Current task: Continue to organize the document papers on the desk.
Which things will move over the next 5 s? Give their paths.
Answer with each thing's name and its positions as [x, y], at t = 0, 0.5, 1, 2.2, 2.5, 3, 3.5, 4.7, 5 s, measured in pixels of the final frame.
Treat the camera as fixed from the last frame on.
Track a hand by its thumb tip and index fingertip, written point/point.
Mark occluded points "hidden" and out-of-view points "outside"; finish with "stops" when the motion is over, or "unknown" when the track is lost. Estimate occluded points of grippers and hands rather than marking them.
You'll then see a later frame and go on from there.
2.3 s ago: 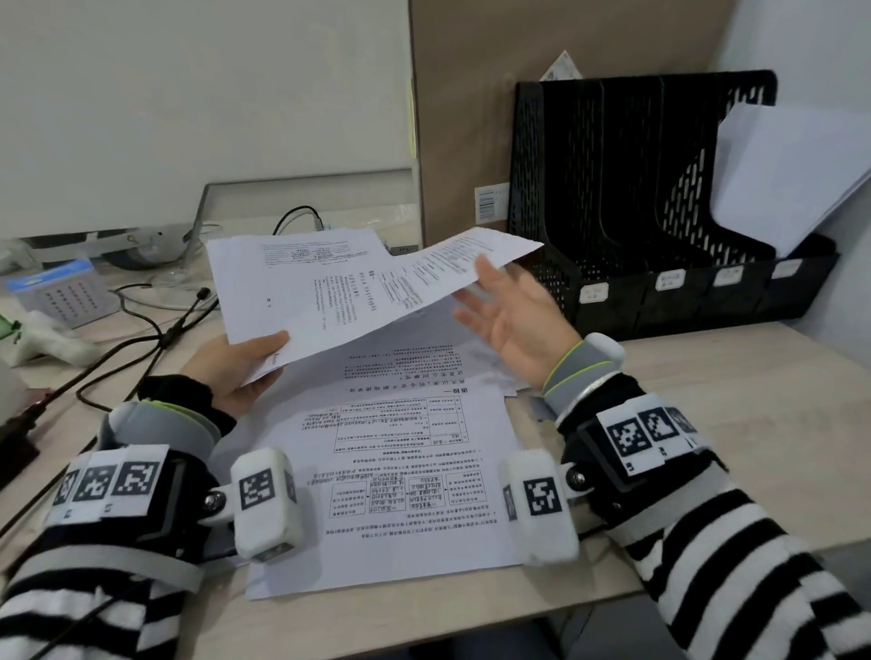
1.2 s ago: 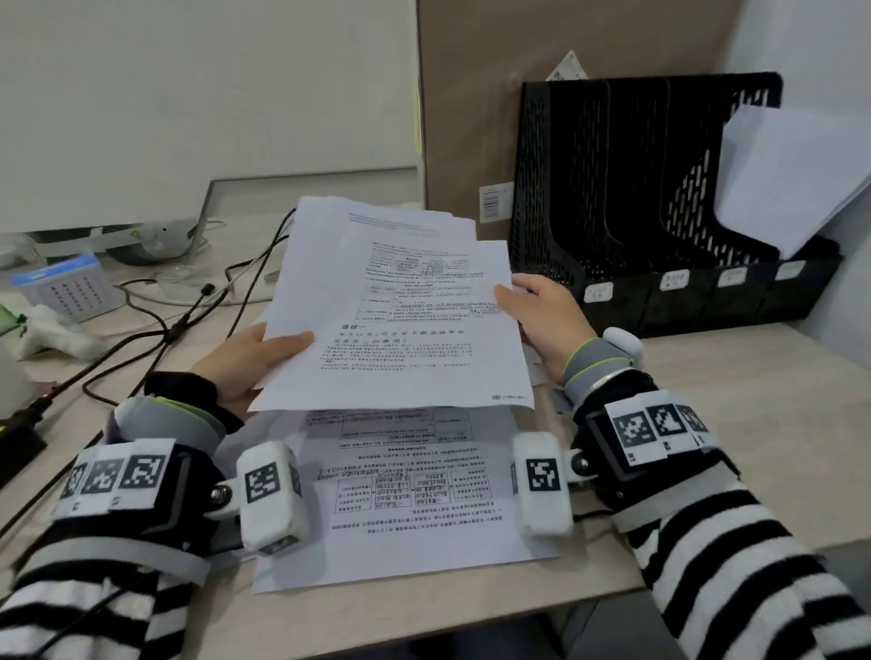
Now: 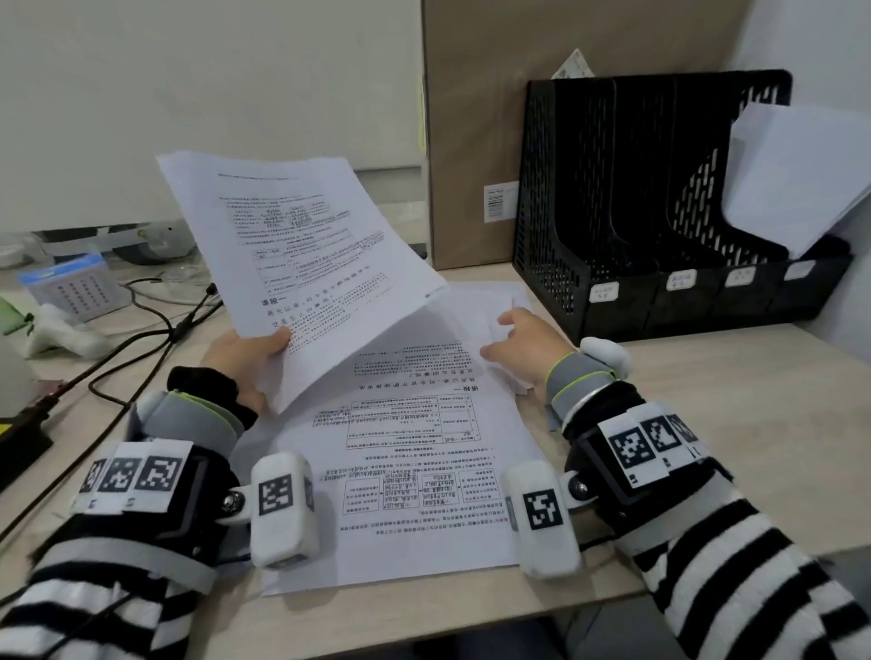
stack of printed papers: [297, 265] [325, 288] [207, 270] [261, 275] [267, 275] [252, 273] [144, 288] [299, 264] [298, 299]
printed paper sheet: [408, 442] [393, 466] [421, 321] [407, 346] [413, 343] [413, 336] [450, 231] hidden hidden
printed paper sheet: hidden hidden hidden [337, 418] [337, 418] [337, 418] [337, 418] [389, 372] [396, 378]
left hand: [286, 334]/[286, 325] [298, 347]/[305, 342] [234, 330]/[223, 341] [263, 329]/[261, 325] [266, 327]/[262, 322] [257, 328]/[255, 325] [191, 344]/[180, 348] [284, 333]/[282, 319] [278, 350]/[271, 345]
right hand: [487, 346]/[498, 316] [473, 359]/[479, 348] [510, 328]/[506, 324] [494, 326]/[527, 317] [496, 337]/[498, 336] [481, 314]/[484, 331] [503, 255]/[498, 256] [492, 306]/[493, 309] [486, 339]/[502, 308]

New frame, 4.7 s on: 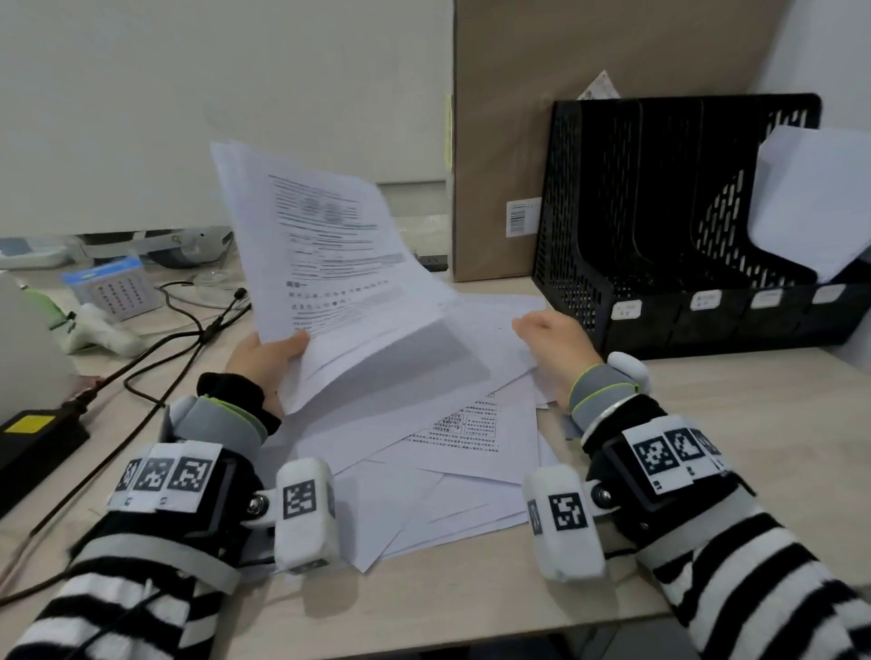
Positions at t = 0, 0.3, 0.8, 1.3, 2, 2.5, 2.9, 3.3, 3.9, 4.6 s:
stack of printed papers: [327, 272] [322, 306] [325, 305] [299, 291] [297, 276] [331, 255] [328, 258] [355, 235] [332, 213] [311, 270]
printed paper sheet: [408, 381] [414, 387] [413, 386] [489, 194] [412, 302] [445, 314] [448, 278] [426, 282] stops
left hand: [309, 339]/[308, 325] [301, 355]/[294, 350] [303, 357]/[302, 349] [288, 339]/[282, 339] [316, 344]/[316, 329] [308, 328]/[314, 323] [309, 312]/[317, 317] [326, 336]/[319, 321] [290, 317]/[292, 316] [301, 323]/[305, 318]
right hand: [513, 319]/[514, 322] [506, 351]/[521, 322] [503, 329]/[531, 315] [536, 279]/[524, 264] [513, 337]/[475, 313] [512, 334]/[516, 330] [495, 304]/[477, 309] [499, 301]/[493, 308] [541, 314]/[547, 320] [533, 300]/[501, 339]

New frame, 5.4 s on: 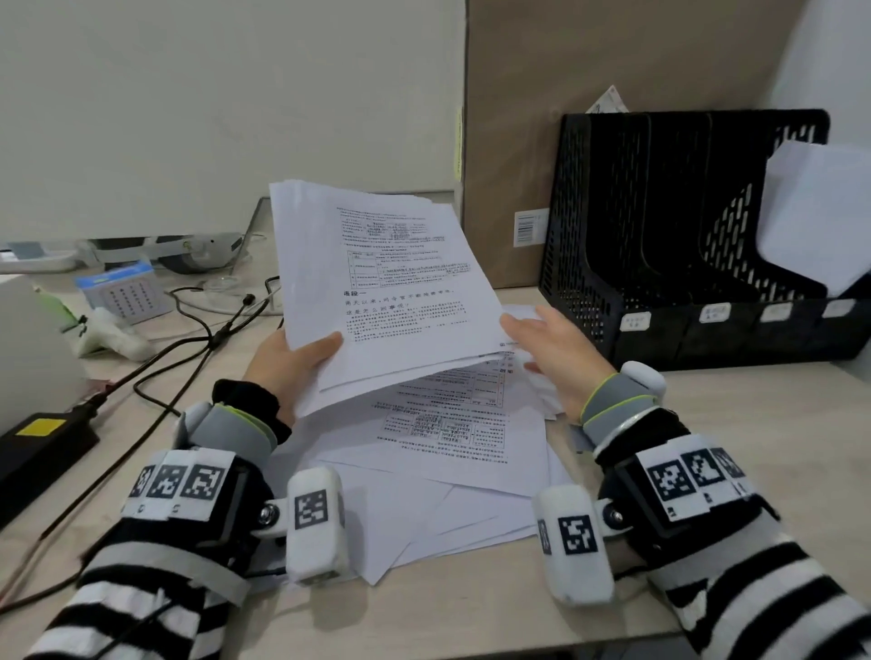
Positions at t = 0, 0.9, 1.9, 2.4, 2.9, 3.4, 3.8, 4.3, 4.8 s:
stack of printed papers: [388, 286] [364, 314] [306, 287] [284, 283] [249, 289] [256, 293] [362, 300] [381, 293] [331, 307]
printed paper sheet: [449, 422] [449, 422] [420, 398] [415, 297] [429, 304] [414, 235] [385, 295] hidden hidden
printed paper sheet: [388, 514] [388, 514] [388, 514] [388, 514] [388, 514] [388, 514] [388, 514] [388, 514] [404, 429]
left hand: [339, 339]/[336, 322] [324, 363]/[327, 360] [296, 338]/[290, 333] [280, 336]/[277, 331] [260, 333]/[251, 335] [261, 334]/[257, 338] [321, 316]/[344, 321] [330, 349]/[335, 335] [307, 359]/[305, 354]
right hand: [501, 313]/[519, 309] [533, 352]/[537, 328] [473, 323]/[481, 313] [473, 332]/[477, 350] [520, 350]/[509, 341] [497, 309]/[494, 303] [467, 340]/[455, 331] [484, 313]/[470, 321] [489, 367]/[500, 340]

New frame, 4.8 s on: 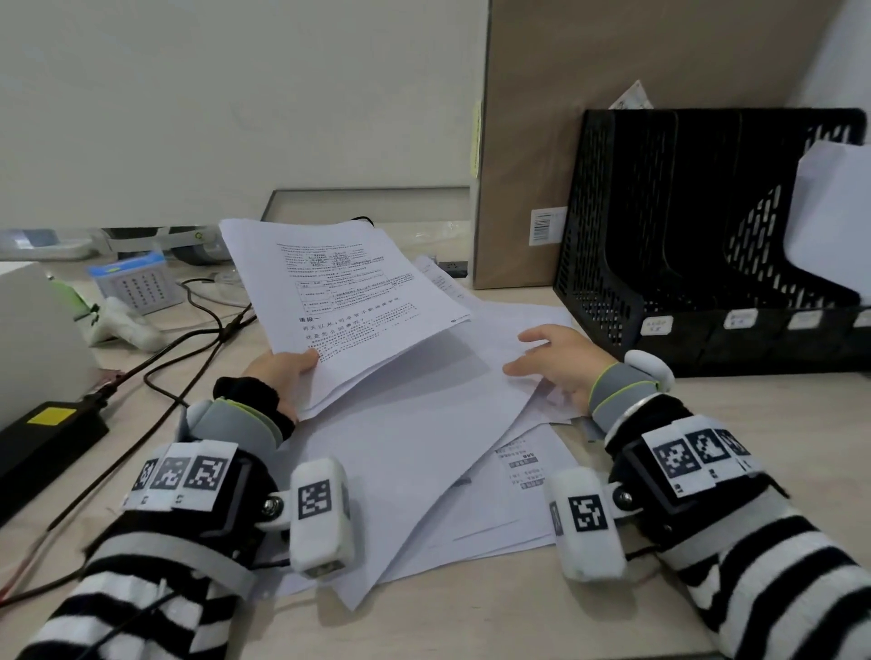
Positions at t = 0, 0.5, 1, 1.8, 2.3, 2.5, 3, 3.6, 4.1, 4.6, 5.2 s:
stack of printed papers: [343, 302] [319, 292] [312, 282] [355, 276] [355, 305] [360, 303] [356, 264] [351, 301] [388, 291] [427, 264] [450, 216]
printed paper sheet: [415, 429] [504, 267] [441, 304] [460, 341] [525, 245] [451, 276] [418, 309] [495, 273] [414, 282] hidden hidden
left hand: [318, 354]/[315, 349] [303, 338]/[305, 333] [318, 320]/[326, 315] [327, 361]/[336, 344] [294, 325]/[312, 329] [309, 316]/[324, 325] [323, 326]/[320, 333] [311, 321]/[322, 327] [341, 334]/[336, 317] [354, 323]/[358, 311] [385, 317]/[383, 291]
right hand: [503, 368]/[514, 341] [575, 269]/[567, 260] [522, 351]/[497, 355] [561, 314]/[567, 320] [552, 303]/[547, 299] [506, 313]/[477, 317] [532, 315]/[527, 316] [525, 326]/[517, 317] [486, 345]/[475, 346] [511, 319]/[490, 320] [520, 299]/[513, 270]

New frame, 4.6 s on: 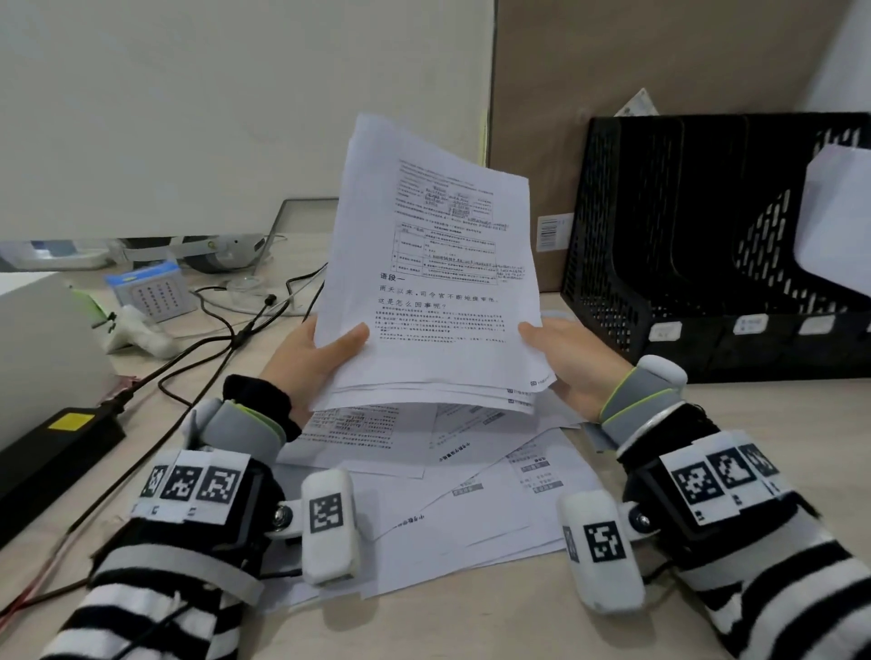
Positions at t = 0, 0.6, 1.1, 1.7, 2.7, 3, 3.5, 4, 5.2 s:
stack of printed papers: [435, 272] [458, 225] [449, 252] [393, 263] [245, 272] [236, 274] [239, 268] [254, 267] [343, 296]
printed paper sheet: [367, 438] [367, 438] [367, 438] [367, 438] [367, 438] [294, 381] [397, 289] [370, 344] [195, 311]
left hand: [363, 330]/[367, 318] [394, 325]/[392, 299] [408, 304]/[401, 283] [362, 337]/[364, 329] [259, 339]/[243, 345] [250, 339]/[236, 347] [255, 333]/[241, 344] [269, 336]/[252, 344] [324, 335]/[324, 322]
right hand: [519, 326]/[498, 326] [527, 306]/[520, 278] [500, 313]/[505, 291] [534, 306]/[532, 302] [431, 317]/[430, 295] [426, 325]/[427, 305] [521, 332]/[518, 330] [511, 321]/[515, 338] [455, 335]/[475, 322]

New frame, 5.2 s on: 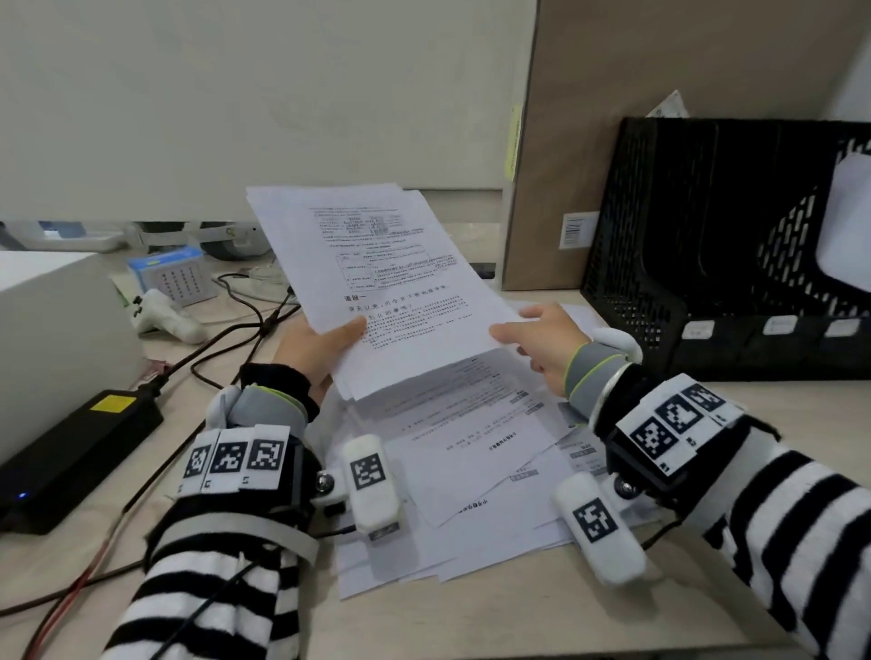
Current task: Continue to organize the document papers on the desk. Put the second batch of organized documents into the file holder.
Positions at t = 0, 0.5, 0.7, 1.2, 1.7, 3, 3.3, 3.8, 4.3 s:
stack of printed papers: [381, 286] [421, 248] [425, 320] [356, 260] [425, 248] [443, 286] [440, 286] [443, 280] [639, 180]
left hand: [363, 324]/[360, 311] [371, 293]/[366, 297] [373, 306]/[373, 313] [340, 305]/[341, 314] [330, 286]/[323, 284] [368, 299]/[358, 284] [380, 320]/[366, 301] [390, 323]/[374, 307] [552, 165]/[554, 201]
right hand: [492, 328]/[509, 315] [477, 301]/[494, 285] [482, 322]/[489, 296] [477, 285]/[467, 292] [499, 291]/[505, 285] [525, 306]/[510, 291] [520, 329]/[509, 307] [534, 312]/[527, 306] [693, 275]/[667, 257]

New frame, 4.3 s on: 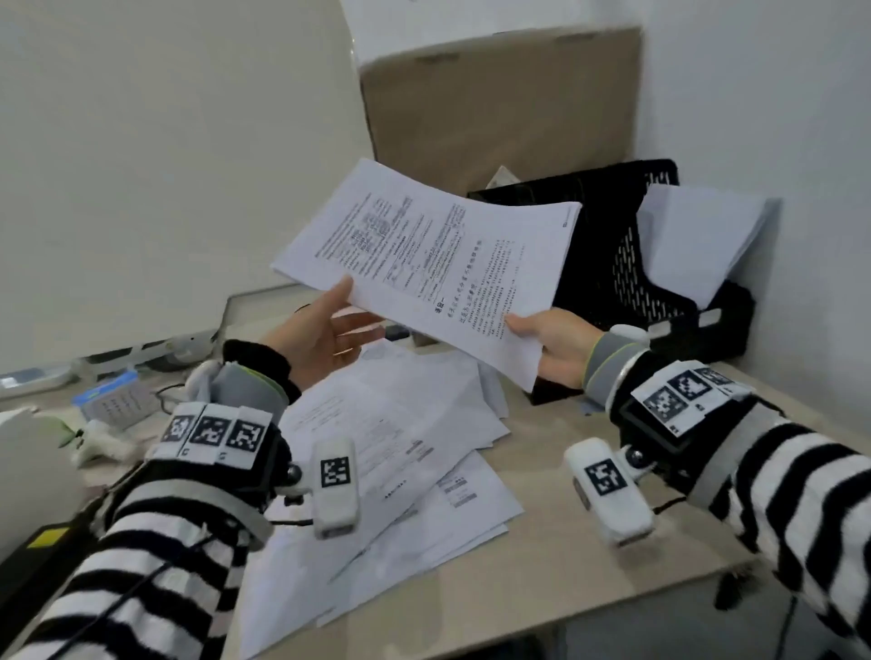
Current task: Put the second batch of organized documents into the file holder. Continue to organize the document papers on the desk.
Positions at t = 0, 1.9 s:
stack of printed papers: [435, 265] [612, 230]
left hand: [352, 277]/[370, 297] [629, 210]/[600, 240]
right hand: [505, 322]/[492, 309] [623, 284]/[642, 302]

